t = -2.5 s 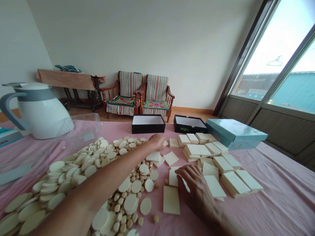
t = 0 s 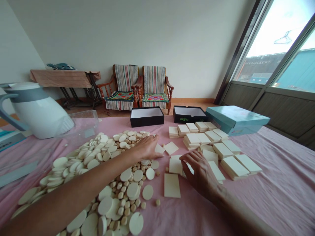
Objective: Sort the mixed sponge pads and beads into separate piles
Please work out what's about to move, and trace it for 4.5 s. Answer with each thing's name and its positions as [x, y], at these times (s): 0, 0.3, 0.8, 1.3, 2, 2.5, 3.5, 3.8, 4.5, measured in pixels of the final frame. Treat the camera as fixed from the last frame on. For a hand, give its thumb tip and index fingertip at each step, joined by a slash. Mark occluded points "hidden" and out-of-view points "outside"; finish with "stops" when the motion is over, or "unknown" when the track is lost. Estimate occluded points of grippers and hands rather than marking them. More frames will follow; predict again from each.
cream rectangular sponge pad: [159, 149] [160, 140] [174, 129] stops
cream rectangular sponge pad: [171, 148] [171, 148] [171, 148] [172, 151] [180, 144] [179, 143] hidden hidden hidden
cream rectangular sponge pad: [175, 167] [175, 167] [175, 167] [175, 167] [175, 167] [175, 167] [175, 167] [175, 167] [179, 144]
cream rectangular sponge pad: [189, 170] [189, 170] [189, 170] [189, 170] [189, 170] [189, 172] [181, 144] [181, 145] hidden
left hand: [162, 156]/[159, 142] [162, 145]/[161, 135] [174, 133]/[177, 123] [167, 156]/[178, 150] [181, 150]/[182, 142] [190, 186]/[194, 165] [184, 152]/[181, 144] [185, 151]/[180, 145] [183, 149]/[176, 142]
right hand: [184, 161]/[181, 164] [185, 160]/[181, 162] [185, 160]/[181, 164] [186, 160]/[181, 162] [194, 154]/[190, 155] [199, 150]/[195, 151] stops

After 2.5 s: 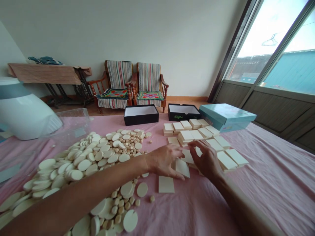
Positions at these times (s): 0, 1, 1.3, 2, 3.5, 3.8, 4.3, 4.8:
cream rectangular sponge pad: [170, 163] [170, 163] [170, 163] [173, 142] stops
cream rectangular sponge pad: [183, 168] [175, 141] [175, 142] hidden hidden hidden hidden hidden
cream rectangular sponge pad: [188, 156] [188, 156] [188, 156] [188, 156] [188, 156] [188, 156] [187, 155] [177, 145]
left hand: [183, 182]/[187, 161] [178, 149]/[175, 142] [179, 149]/[175, 143] [177, 146]/[171, 140] [171, 144]/[173, 136] [171, 145]/[175, 138] [142, 157]/[144, 143] [116, 167]/[120, 152]
right hand: [192, 147]/[188, 148] [191, 147]/[188, 148] [191, 148]/[188, 148] [191, 147]/[188, 149] [183, 152]/[179, 145] [202, 142]/[197, 140] [185, 159]/[187, 151] [182, 150]/[177, 137]

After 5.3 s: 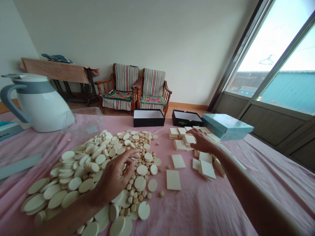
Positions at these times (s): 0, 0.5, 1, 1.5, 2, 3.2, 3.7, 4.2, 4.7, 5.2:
left hand: [135, 163]/[139, 152] [133, 162]/[138, 152] [133, 161]/[138, 152] [134, 161]/[139, 153] [135, 162]/[139, 157] [134, 163]/[139, 158] stops
right hand: [192, 144]/[186, 134] [191, 147]/[187, 136] [193, 148]/[185, 136] [192, 150]/[185, 137] [191, 150]/[184, 140] [188, 152]/[180, 139] [186, 148]/[182, 141] [193, 150]/[183, 138] stops

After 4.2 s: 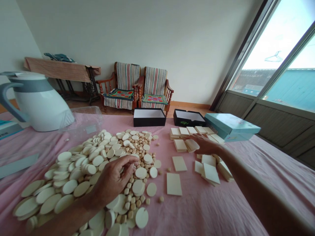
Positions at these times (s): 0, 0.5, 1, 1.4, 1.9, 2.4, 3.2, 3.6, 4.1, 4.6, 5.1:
cream rectangular sponge pad: [180, 164] [180, 164] [180, 164] [180, 164] [180, 164] [179, 163] [184, 142] [181, 145] [178, 142] [176, 145] [180, 143]
left hand: [133, 165]/[138, 162] [133, 165]/[138, 163] [133, 165]/[138, 162] [133, 165]/[138, 162] [133, 165]/[138, 163] [130, 160]/[136, 157] [112, 161]/[119, 158] [114, 162]/[119, 160] stops
right hand: [196, 152]/[184, 139] [193, 152]/[184, 138] [194, 151]/[186, 138] [187, 148]/[181, 137] [184, 151]/[175, 138] [185, 169]/[174, 158] [187, 148]/[178, 137] [185, 152]/[176, 139] [178, 147]/[172, 139] [174, 146]/[174, 146] [175, 199]/[171, 178]

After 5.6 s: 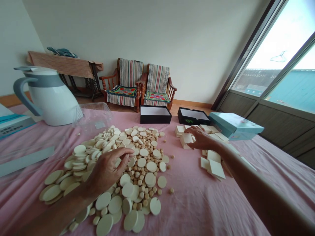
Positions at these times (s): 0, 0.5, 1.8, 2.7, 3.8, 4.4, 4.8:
cream rectangular sponge pad: hidden [210, 147] [190, 154] stops
cream rectangular sponge pad: [214, 156] [214, 156] [207, 154] [199, 157] [182, 167] stops
cream rectangular sponge pad: hidden hidden hidden hidden [192, 159] [205, 138] [201, 137]
right hand: [190, 144]/[185, 134] [211, 148]/[207, 144] [215, 156]/[207, 158] [201, 156]/[203, 155] [192, 165]/[192, 157] [204, 143]/[206, 138] [199, 138]/[202, 135]

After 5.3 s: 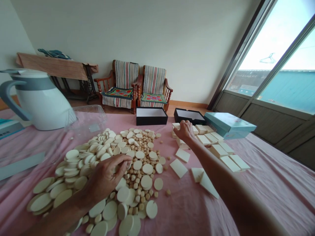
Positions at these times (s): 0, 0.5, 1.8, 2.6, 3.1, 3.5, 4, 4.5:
cream rectangular sponge pad: [183, 155] [183, 156] [222, 146] [221, 147] [221, 147] [221, 147] [221, 147] hidden
cream rectangular sponge pad: [209, 185] [209, 185] [209, 185] [197, 166] [229, 140] [228, 144] stops
cream rectangular sponge pad: hidden hidden hidden hidden [194, 165] [194, 165] [198, 158] [202, 136]
right hand: [175, 128]/[180, 126] [186, 148]/[188, 150] [218, 145]/[225, 144] [195, 172]/[193, 166] [223, 141]/[228, 138] [221, 139]/[221, 140] [196, 162]/[195, 156] [200, 136]/[205, 137]

